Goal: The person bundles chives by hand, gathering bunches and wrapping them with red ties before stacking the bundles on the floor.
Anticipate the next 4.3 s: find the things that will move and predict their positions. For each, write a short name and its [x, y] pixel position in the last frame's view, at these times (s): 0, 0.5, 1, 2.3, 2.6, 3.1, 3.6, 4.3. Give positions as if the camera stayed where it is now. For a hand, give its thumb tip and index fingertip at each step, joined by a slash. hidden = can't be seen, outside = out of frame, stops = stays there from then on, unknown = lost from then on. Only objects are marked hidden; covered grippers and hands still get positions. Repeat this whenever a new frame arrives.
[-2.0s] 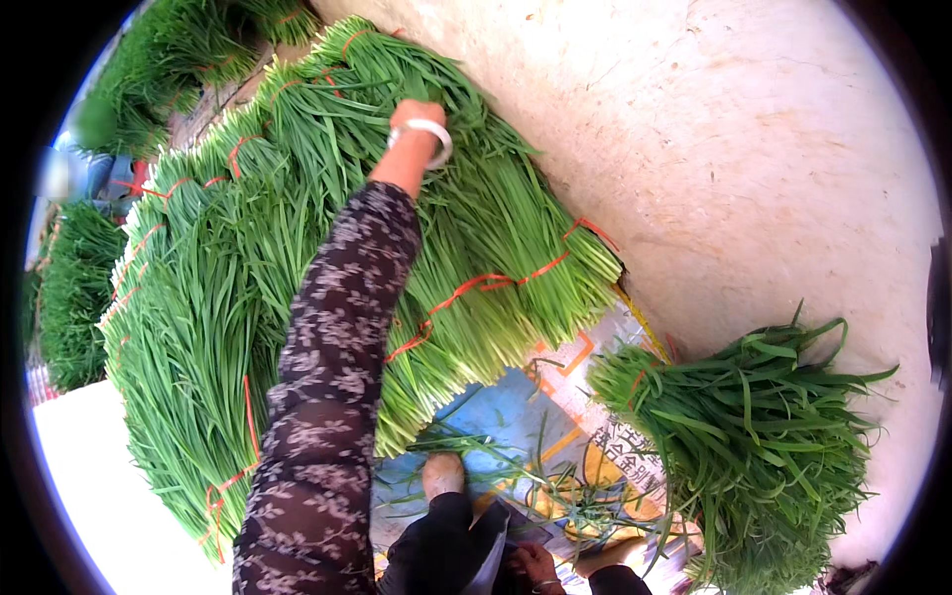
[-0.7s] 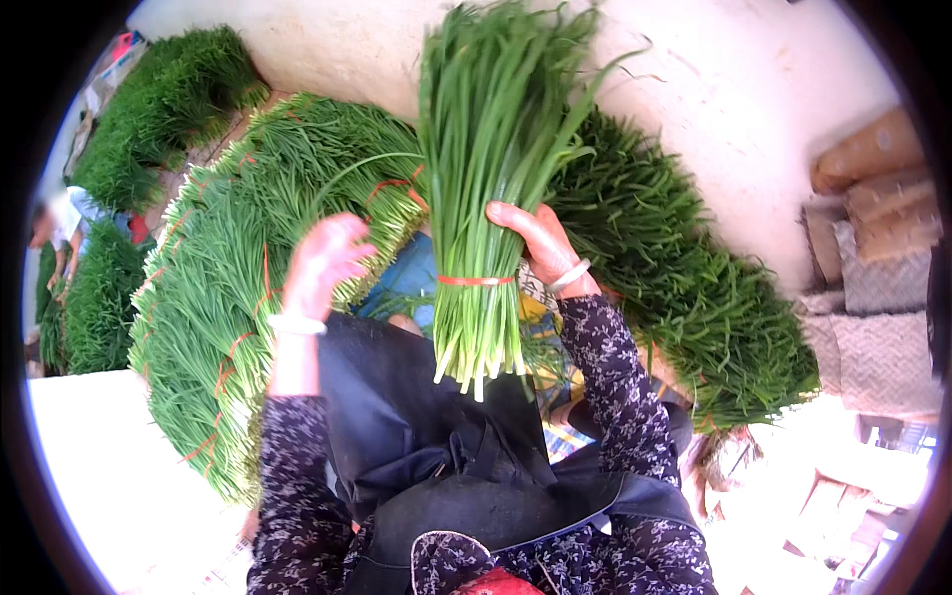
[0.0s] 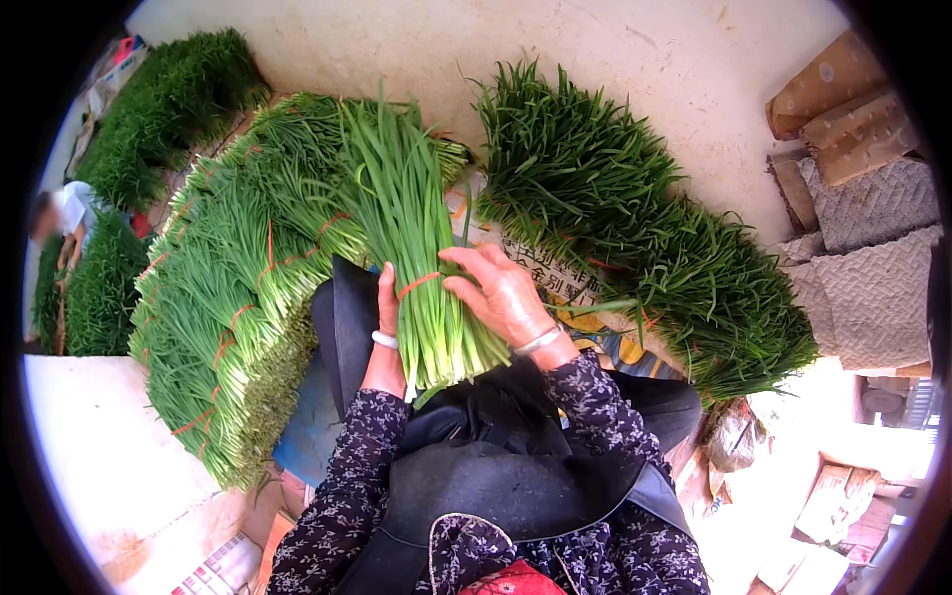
chive bundle with red tie: [416, 245] [404, 239] [402, 235] [319, 219] [370, 223] [409, 233] [356, 195] [375, 217]
left hand: [383, 261]/[433, 251] [364, 262]/[437, 238] [358, 266]/[431, 238] [281, 247]/[357, 198] [322, 257]/[403, 216] [358, 257]/[417, 221] [317, 208]/[376, 187] [381, 227]/[387, 215]
right hand: [458, 286]/[456, 258] [519, 381]/[521, 370] [455, 356]/[459, 346] [522, 346]/[525, 332] [438, 326]/[436, 312] [452, 320]/[460, 307] [558, 419]/[562, 404] [510, 340]/[515, 331]

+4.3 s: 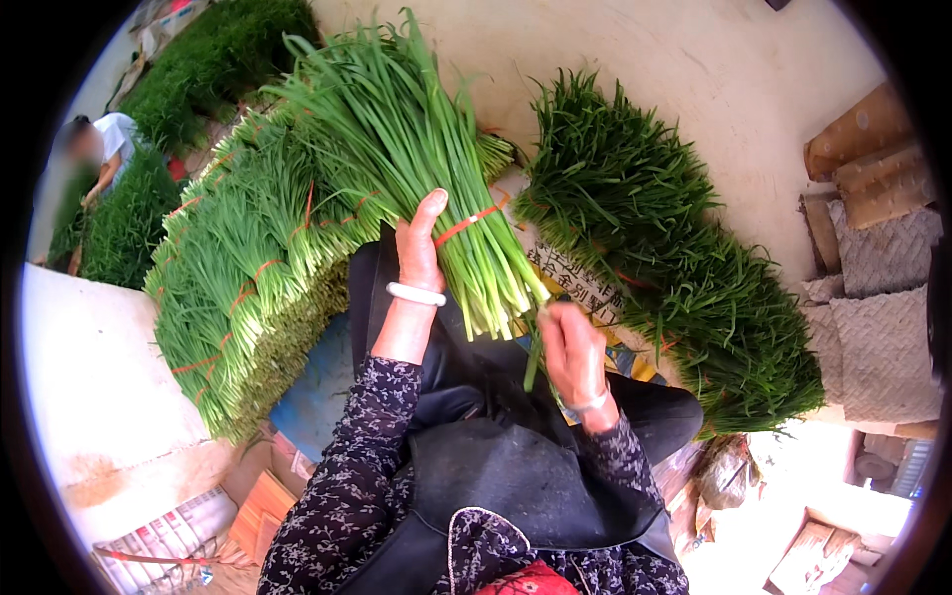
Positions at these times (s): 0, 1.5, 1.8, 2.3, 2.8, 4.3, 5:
chive bundle with red tie: [428, 186] [488, 206] [491, 209] [499, 220] [448, 197] [380, 354] [361, 381]
left hand: [434, 195]/[439, 187] [493, 261]/[502, 236] [494, 261]/[507, 240] [504, 257]/[520, 251] [423, 206]/[478, 211] [292, 286]/[313, 263] [283, 314]/[312, 288]
right hand: [540, 327]/[546, 319] [524, 317]/[527, 317] [531, 323]/[540, 319] [525, 319]/[531, 318] [607, 421]/[610, 414] [547, 393]/[543, 393] [531, 408]/[542, 406]

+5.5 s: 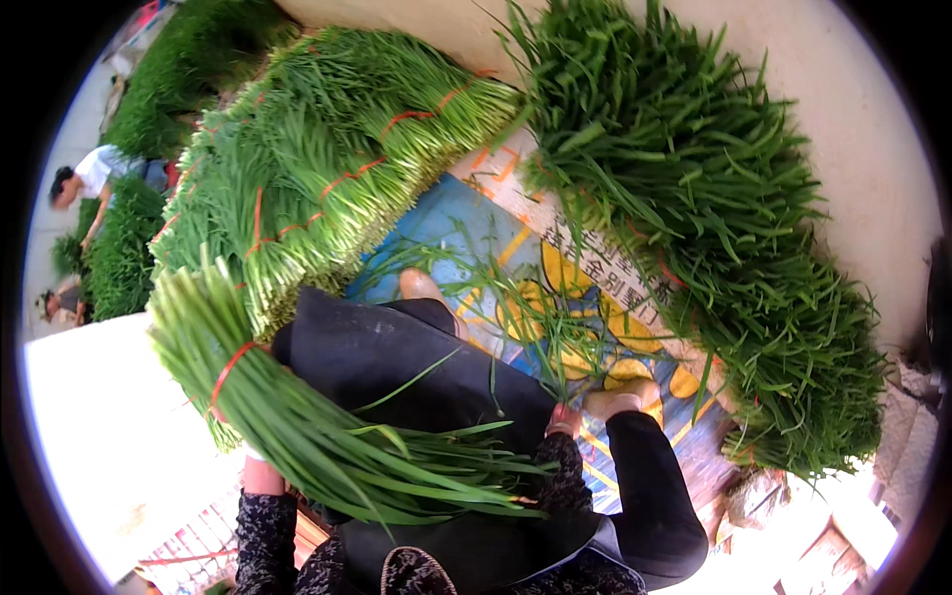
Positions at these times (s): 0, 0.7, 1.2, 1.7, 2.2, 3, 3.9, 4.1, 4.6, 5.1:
chive bundle with red tie: [312, 431] [329, 470] [508, 528] outside outside [465, 571] [461, 558] [466, 551] [465, 553] [454, 554]
single chive stalk: hidden hidden hidden [385, 570] outside [466, 512] hidden hidden hidden hidden
left hand: [215, 398]/[253, 344] [186, 365]/[239, 276] [438, 503]/[500, 456] [358, 586]/[402, 551] [344, 466]/[343, 457] [440, 484]/[433, 491] [409, 460]/[410, 459] [412, 446]/[414, 445] [406, 448]/[397, 439] [380, 432]/[371, 416]

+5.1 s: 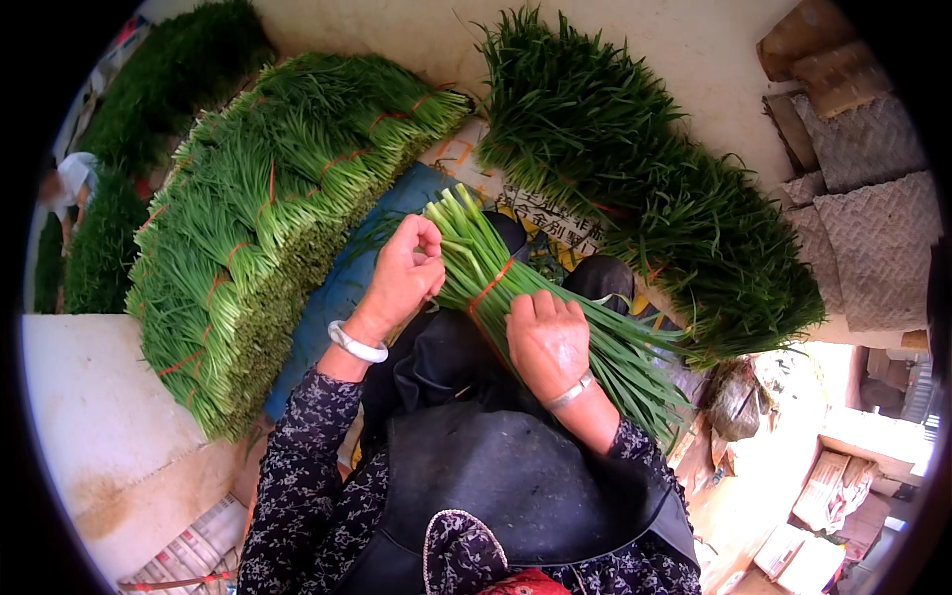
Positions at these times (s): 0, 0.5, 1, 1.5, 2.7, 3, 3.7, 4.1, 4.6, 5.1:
chive bundle with red tie: [533, 302] [530, 306] [511, 310] [505, 318] [591, 340] [552, 336] [541, 323] [529, 319] [550, 322] [549, 287]
left hand: [439, 266]/[436, 245] [437, 249]/[436, 235] [446, 263]/[455, 250] [445, 255]/[449, 248] [485, 283]/[478, 199] [492, 345]/[530, 257] [423, 309]/[482, 254] [402, 305]/[462, 250] [454, 321]/[500, 245] [457, 317]/[492, 225]
right hand: [513, 320]/[525, 320] [470, 267]/[487, 262] [487, 257]/[496, 255] [470, 251]/[480, 237] [460, 274]/[458, 265] [611, 298]/[589, 278] [706, 356]/[706, 351] [656, 288]/[651, 261] [712, 285]/[705, 283] [580, 341]/[583, 336]

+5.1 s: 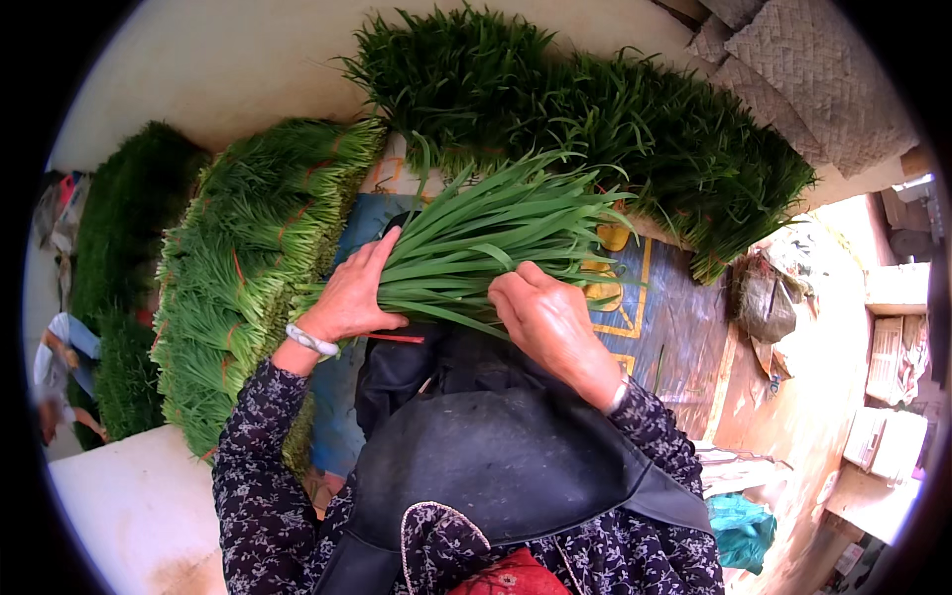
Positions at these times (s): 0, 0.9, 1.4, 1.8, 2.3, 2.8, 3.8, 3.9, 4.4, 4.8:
chive bundle with red tie: [454, 260] [392, 230] [368, 217] [385, 232] [306, 154] [343, 198] [359, 224] [366, 221] [361, 173] [386, 178]
yellow-tipped chive leaf: hidden hidden hidden hidden [368, 124] [326, 116] [338, 194] [251, 296] [359, 438] [359, 438]
left hand: [400, 321]/[394, 228] [353, 287]/[356, 240] [331, 279]/[342, 238] [337, 278]/[349, 246] [281, 160]/[294, 148] [294, 175]/[322, 168] [341, 220]/[354, 200] [341, 218]/[356, 200] [346, 182]/[348, 160] [342, 198]/[349, 169]
right hand: [503, 300]/[504, 294] [592, 328]/[586, 324] [592, 245]/[598, 232] [545, 145]/[524, 141] [399, 243]/[421, 198] [382, 229]/[387, 214] [365, 263]/[370, 253] [347, 341]/[340, 334] [361, 196]/[413, 128] [450, 185]/[462, 149]

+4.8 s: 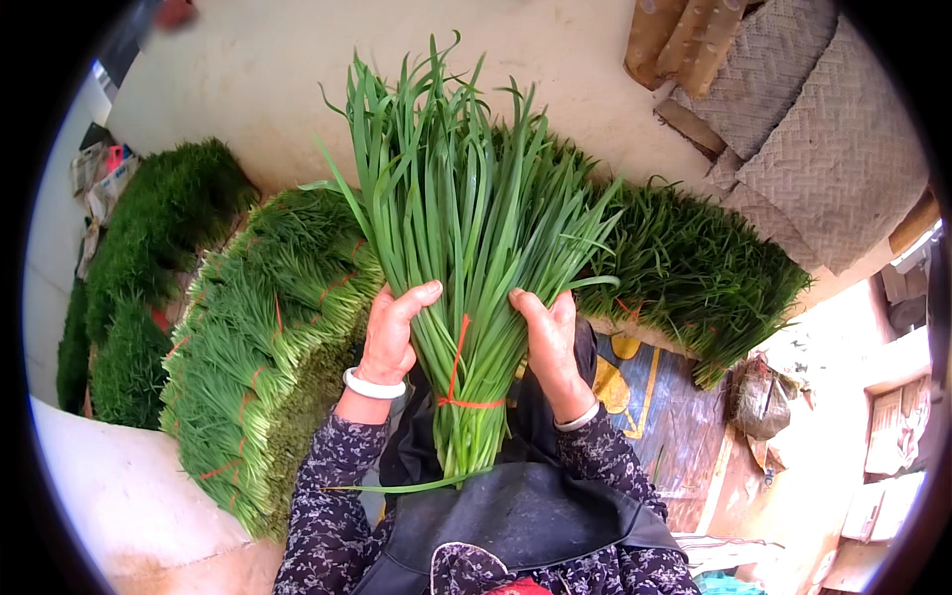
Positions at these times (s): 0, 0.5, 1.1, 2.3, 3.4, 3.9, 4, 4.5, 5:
chive bundle with red tie: [469, 275] [401, 201] [400, 264] [827, 308] [759, 286] [714, 293] [698, 283] hidden hidden
left hand: [435, 284]/[438, 260] [495, 295]/[451, 247] [370, 273]/[417, 243] [667, 357]/[679, 304] [621, 371]/[627, 357] [620, 361]/[625, 351] [597, 345]/[600, 334] [462, 247]/[456, 230] [370, 251]/[364, 238]
right hand: [518, 291]/[528, 262] [402, 266]/[433, 182] [561, 402]/[563, 347] [745, 347]/[763, 340] [704, 341]/[723, 334] [699, 363]/[696, 363] [682, 361]/[678, 363] [486, 275]/[482, 268] [339, 224]/[344, 202]

